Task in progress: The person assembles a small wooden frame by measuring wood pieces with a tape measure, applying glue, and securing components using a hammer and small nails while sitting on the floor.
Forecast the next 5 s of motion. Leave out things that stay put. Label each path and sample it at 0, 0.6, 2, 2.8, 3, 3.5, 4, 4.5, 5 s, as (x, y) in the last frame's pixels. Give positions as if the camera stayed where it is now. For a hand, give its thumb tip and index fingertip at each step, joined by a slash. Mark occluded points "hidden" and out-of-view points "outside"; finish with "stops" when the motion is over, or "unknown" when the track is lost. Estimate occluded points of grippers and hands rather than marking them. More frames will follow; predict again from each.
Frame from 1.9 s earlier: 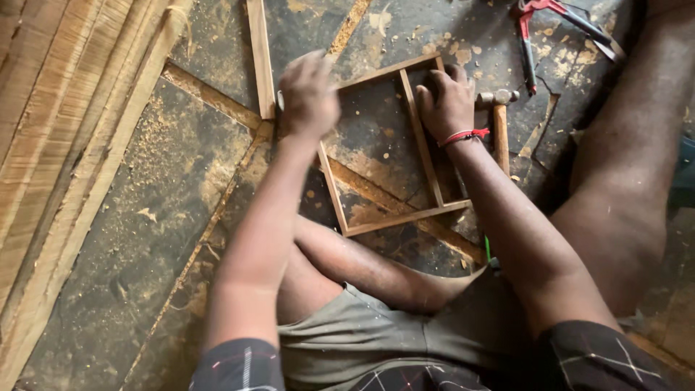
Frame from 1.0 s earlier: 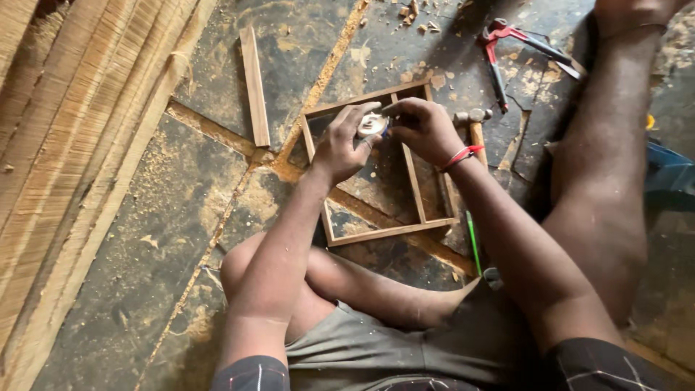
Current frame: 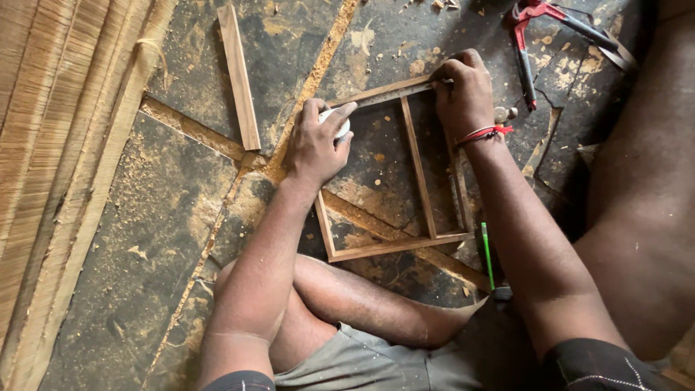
wooden frame with divider: (388, 171) (388, 171) (383, 171) (373, 198) (365, 244) (377, 254) (359, 251) (369, 249) (364, 260)
blue tape measure: (335, 123) (334, 122) (258, 135) stops
green pen: (488, 256) (488, 256) (488, 256) (488, 256) (500, 253) (497, 227) (525, 224) (531, 225) (664, 370)
left hand: (349, 138)/(351, 104) (344, 135)/(346, 93) (371, 98)/(392, 86) (380, 118)/(387, 116) (379, 184)/(385, 179) (424, 206)/(418, 181) (412, 223)/(408, 182) (414, 232)/(411, 194) (405, 232)/(410, 193)
right hand: (437, 82)/(436, 78) (433, 80)/(428, 72) (419, 103)/(410, 88) (517, 216)/(517, 208) (498, 238)/(504, 237) (505, 234)/(515, 223) (519, 223)/(528, 209) (524, 223)/(532, 210) (628, 300)/(610, 290)

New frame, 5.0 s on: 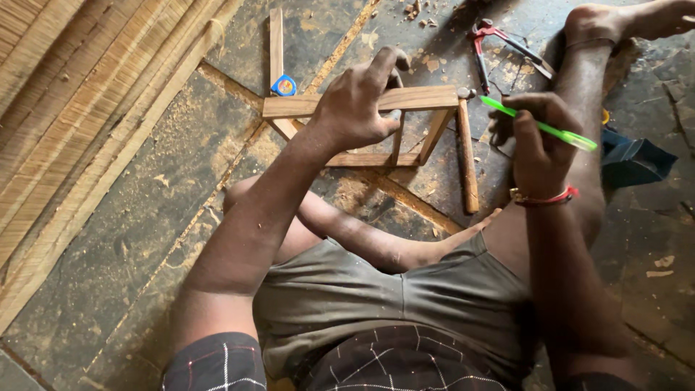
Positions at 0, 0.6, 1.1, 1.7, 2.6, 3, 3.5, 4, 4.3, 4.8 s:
wooden frame with divider: (363, 130) (355, 112) (355, 110) (353, 110) (355, 111) (355, 111) (353, 123) stops
green pen: (538, 124) (446, 95) (439, 100) (440, 95) (441, 93) (440, 92) (447, 94) (453, 98) stops
left hand: (392, 116)/(401, 65) (390, 73)/(401, 25) (384, 67)/(396, 30) (384, 67)/(396, 22) (389, 69)/(395, 12) (388, 70)/(396, 3) (392, 99)/(403, 36) (393, 101)/(400, 36) (398, 97)/(399, 33) (399, 99)/(399, 35)
right hand: (522, 118)/(512, 112) (421, 86)/(428, 80) (421, 90)/(422, 83) (421, 84)/(423, 80) (420, 82)/(425, 77) (420, 80)/(425, 75) (423, 98)/(426, 92) (424, 99)/(430, 96) stops

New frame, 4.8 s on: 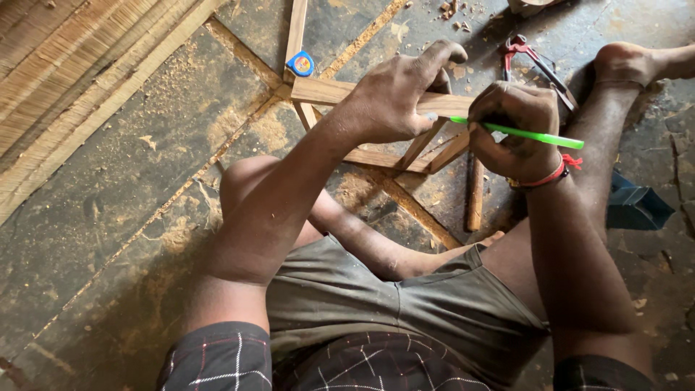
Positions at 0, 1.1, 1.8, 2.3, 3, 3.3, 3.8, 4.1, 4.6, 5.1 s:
wooden frame with divider: (386, 130) (388, 129) (390, 129) (392, 129) (393, 129) (392, 131) (379, 119) (382, 107) (401, 109) (387, 102)
green pen: (517, 133) (517, 132) (522, 135) (524, 131) (520, 129) (514, 125) (548, 177) (511, 172) (482, 187) (461, 189)
left hand: (441, 115)/(460, 48) (436, 114)/(461, 49) (435, 114)/(465, 51) (437, 116)/(464, 48) (437, 116)/(465, 57) (431, 122)/(463, 60) (431, 114)/(430, 89) (442, 105)/(449, 66) (450, 103)/(449, 74) (446, 95)/(442, 69)
right hand: (472, 124)/(479, 123) (476, 123)/(480, 121) (478, 122)/(484, 122) (480, 118)/(486, 117) (478, 113)/(483, 113) (474, 111)/(480, 111) (520, 166)/(517, 170) (488, 172)/(492, 182) (459, 194)/(470, 209) (439, 203)/(456, 214)

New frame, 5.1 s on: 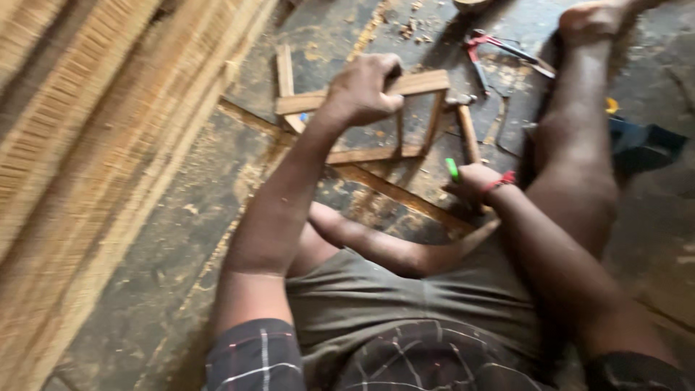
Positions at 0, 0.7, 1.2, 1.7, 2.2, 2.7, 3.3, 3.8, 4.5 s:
wooden frame with divider: (364, 122) (352, 121) (352, 121) (355, 120) (378, 116) (369, 87) stops
green pen: (453, 169) (417, 209) stops
small plastic bag of nails: hidden hidden hidden (497, 149) (507, 169) (492, 175) (499, 170) (495, 182) (489, 170)
left hand: (397, 97)/(387, 80) (384, 97)/(382, 84) (388, 109)/(376, 88) (384, 106)/(372, 72) (396, 110)/(397, 58) (445, 127)/(440, 92) (485, 171)/(495, 170) (491, 167)/(488, 171) (419, 175)/(425, 168)
right hand: (443, 191)/(463, 195) (439, 201)/(456, 200) (519, 144)/(536, 131) (510, 153)/(511, 153) (515, 159)/(510, 156) (505, 170)/(504, 165) (511, 185)/(509, 184) (509, 190)/(508, 191) (500, 180)/(503, 167)

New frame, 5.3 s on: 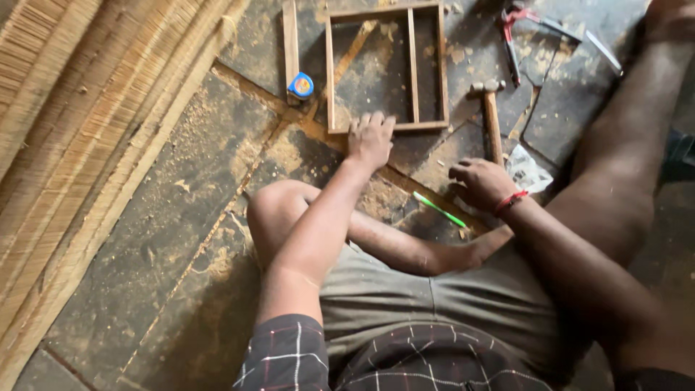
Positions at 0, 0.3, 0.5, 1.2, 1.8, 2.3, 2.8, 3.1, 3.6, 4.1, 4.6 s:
wooden frame with divider: (388, 68) (379, 105) (378, 118) (381, 123) (382, 120) (380, 115) (377, 104) stops
blue tape measure: (301, 86) (301, 86) (301, 86) (301, 86) (301, 86) (303, 83) (384, 87) (405, 82) (391, 83) (320, 85) (330, 82)
left hand: (387, 133)/(390, 122) (385, 158)/(387, 157) (394, 156)/(396, 150) (419, 144)/(398, 112) (419, 143)/(409, 116) (319, 92)/(303, 72) (387, 103)/(377, 76) (419, 97)/(400, 71) (393, 99)/(384, 79) (324, 101)/(323, 83) (334, 86)/(329, 80)
right hand: (451, 186)/(452, 178) (453, 150)/(454, 150) (440, 94)/(439, 97) (405, 62)/(406, 56) (408, 58)/(409, 54) (439, 64)/(436, 60) (413, 91)/(410, 66) (417, 87)/(416, 82) (408, 75)/(406, 67) (419, 72)/(417, 68) (422, 72)/(418, 67)

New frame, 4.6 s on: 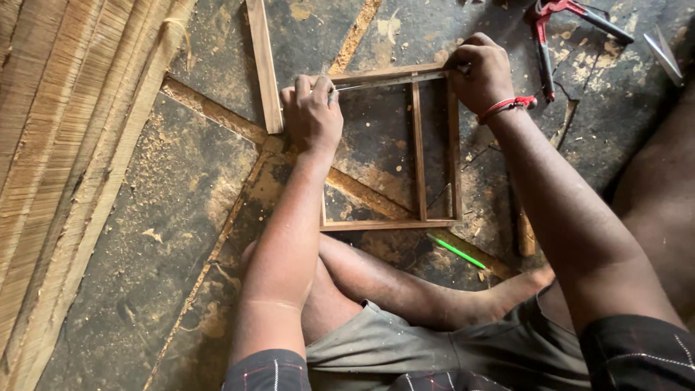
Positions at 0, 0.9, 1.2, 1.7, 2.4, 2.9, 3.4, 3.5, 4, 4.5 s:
right hand: (453, 69)/(448, 64) (436, 94)/(444, 91) (409, 100)/(421, 94) (404, 104)/(426, 89) (405, 102)/(426, 95) (407, 104)/(425, 104) stops

